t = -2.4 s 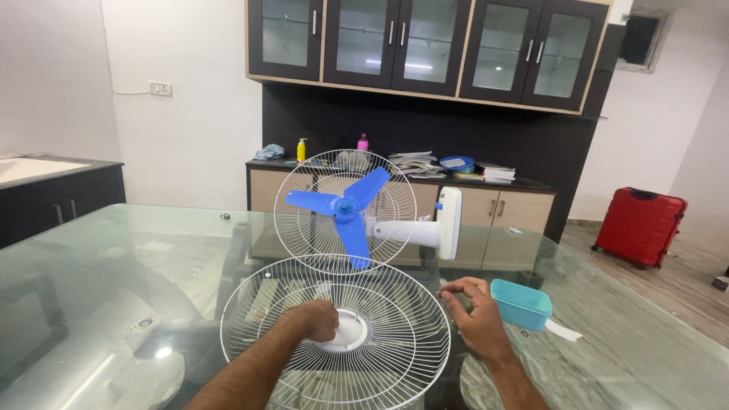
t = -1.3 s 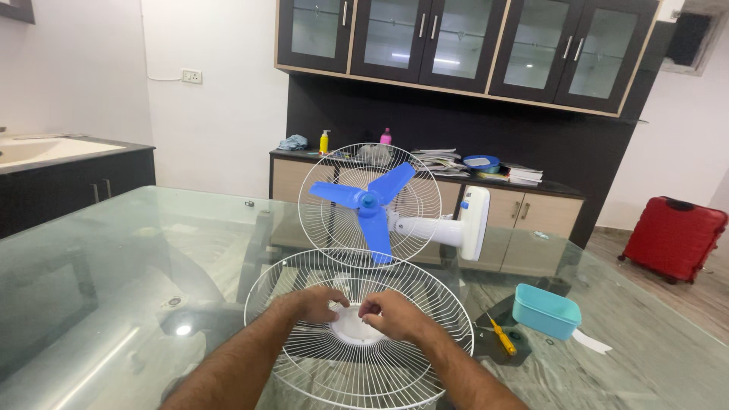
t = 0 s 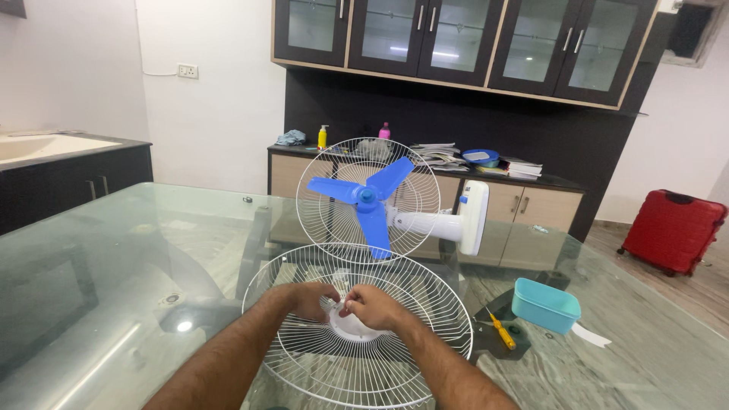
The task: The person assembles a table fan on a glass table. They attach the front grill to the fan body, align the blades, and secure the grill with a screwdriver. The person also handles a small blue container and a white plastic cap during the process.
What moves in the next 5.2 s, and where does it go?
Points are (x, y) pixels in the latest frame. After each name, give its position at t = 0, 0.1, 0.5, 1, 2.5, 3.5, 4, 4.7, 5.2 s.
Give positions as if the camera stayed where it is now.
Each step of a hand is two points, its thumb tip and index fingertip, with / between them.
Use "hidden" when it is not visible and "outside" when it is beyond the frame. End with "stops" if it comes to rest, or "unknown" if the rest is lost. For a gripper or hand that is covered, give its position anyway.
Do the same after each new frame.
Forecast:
left hand: (323, 324)/(337, 300) (326, 325)/(336, 299) (327, 324)/(335, 298) (329, 324)/(337, 298) (333, 317)/(337, 301) (334, 320)/(339, 300) (333, 321)/(342, 301) (337, 326)/(342, 300) (340, 325)/(339, 298)

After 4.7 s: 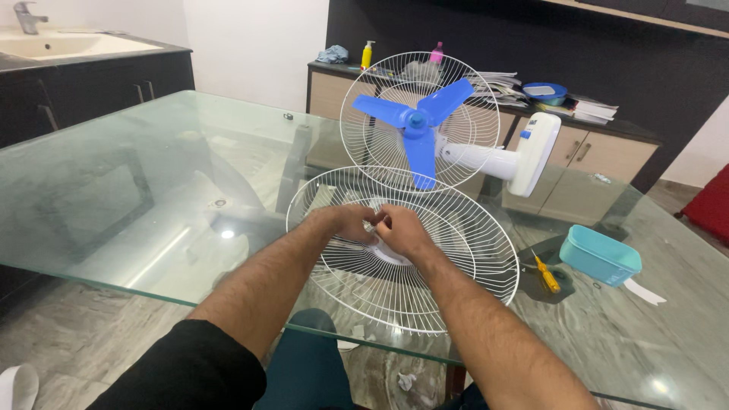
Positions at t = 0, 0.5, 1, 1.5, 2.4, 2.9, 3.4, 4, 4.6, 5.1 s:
white wire front fan grill with center cap: (395, 245) (398, 243) (395, 240) (395, 240) (397, 241) (398, 244) (402, 246) (400, 243) (398, 245) (410, 249)
left hand: (371, 243)/(377, 220) (375, 243)/(375, 217) (365, 245)/(372, 217) (361, 236)/(374, 216) (365, 236)/(374, 218) (366, 238)/(376, 220) (367, 241)/(376, 222) (366, 240)/(377, 222) (325, 191)/(304, 196) (323, 199)/(325, 207)
right hand: (381, 226)/(379, 220) (388, 217)/(385, 214) (395, 219)/(390, 217) (394, 222)/(387, 223) (383, 220)/(381, 218) (379, 224)/(378, 223) (377, 226)/(377, 224) (381, 227)/(380, 226) (376, 227)/(378, 226) (394, 235)/(387, 232)

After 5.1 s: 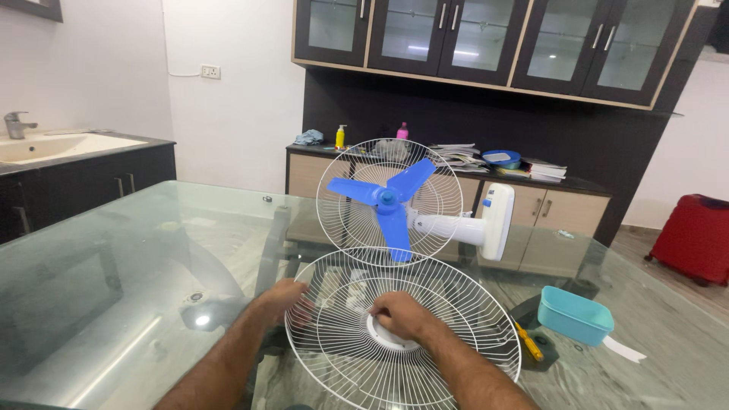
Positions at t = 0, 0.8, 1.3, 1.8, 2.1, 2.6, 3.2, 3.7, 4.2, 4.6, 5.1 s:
left hand: (305, 284)/(308, 292) (374, 336)/(378, 307) (373, 328)/(375, 308) (379, 316)/(373, 309) (376, 315)/(373, 311) (370, 315)/(369, 312) (369, 314)/(371, 308) (372, 316)/(370, 311) (369, 318)/(370, 316) (377, 325)/(373, 312) (409, 346)/(404, 307)
right hand: (377, 318)/(370, 315) (388, 317)/(382, 311) (391, 317)/(382, 311) (392, 320)/(382, 310) (392, 318)/(382, 309) (391, 320)/(382, 308) (390, 319)/(382, 307) (391, 319)/(384, 307) (390, 315)/(383, 303) (497, 262)/(500, 259) (528, 337)/(538, 337)

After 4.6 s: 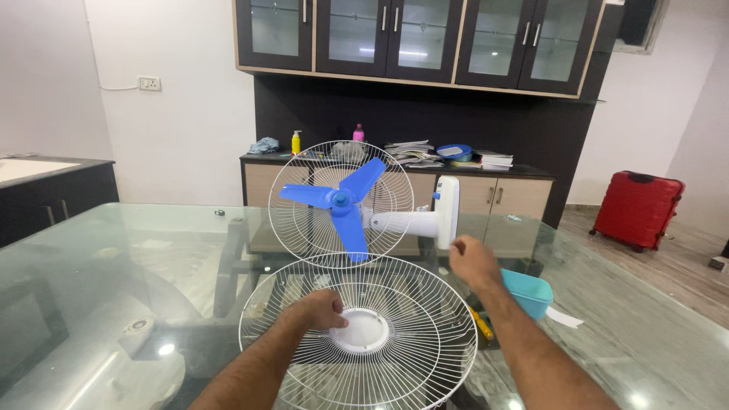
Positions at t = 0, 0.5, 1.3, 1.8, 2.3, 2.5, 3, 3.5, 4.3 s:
yellow-handled screwdriver: (481, 325) (482, 314) (389, 248) (382, 286) (381, 284) (380, 286) stops
left hand: (343, 326)/(338, 313) (374, 341)/(368, 305) (364, 341)/(355, 316) (373, 338)/(361, 315) (380, 339)/(361, 315) stops
right hand: (449, 252)/(452, 248) (484, 318)/(493, 317) (392, 237)/(392, 240) (379, 276)/(378, 271) (376, 273)/(375, 268) (375, 275)/(374, 269) (376, 277)/(375, 268) (370, 279)/(372, 258) (367, 278)/(374, 267)

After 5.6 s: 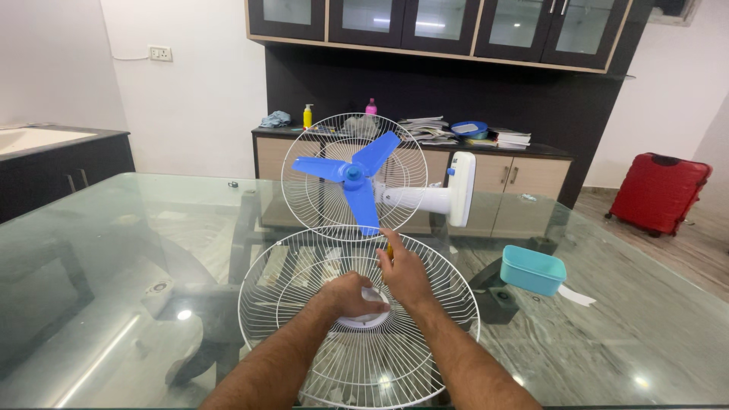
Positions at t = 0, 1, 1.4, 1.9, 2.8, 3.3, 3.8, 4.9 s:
right hand: (376, 253)/(381, 237) (373, 246)/(375, 235) (379, 246)/(381, 247) (380, 249)/(379, 246) (382, 255)/(392, 259) (383, 259)/(387, 258) (390, 253)/(400, 261) (382, 256)/(389, 261)

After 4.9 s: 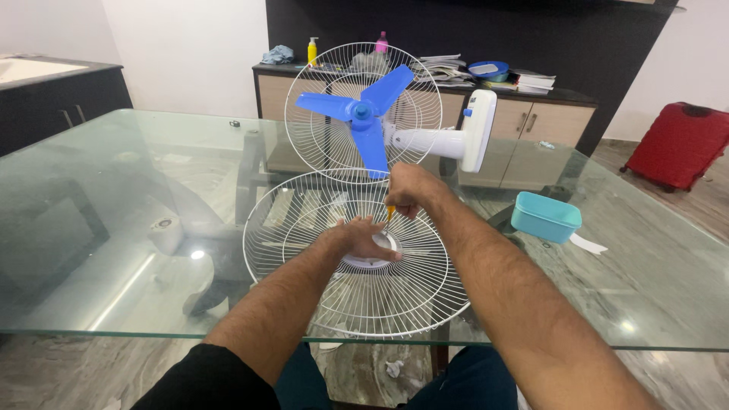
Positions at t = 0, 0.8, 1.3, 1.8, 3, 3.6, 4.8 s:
right hand: (391, 204)/(398, 209) (388, 202)/(397, 209) (388, 199)/(395, 189) (393, 198)/(394, 191) (392, 208)/(394, 201) (392, 210)/(393, 205) (385, 209)/(393, 209)

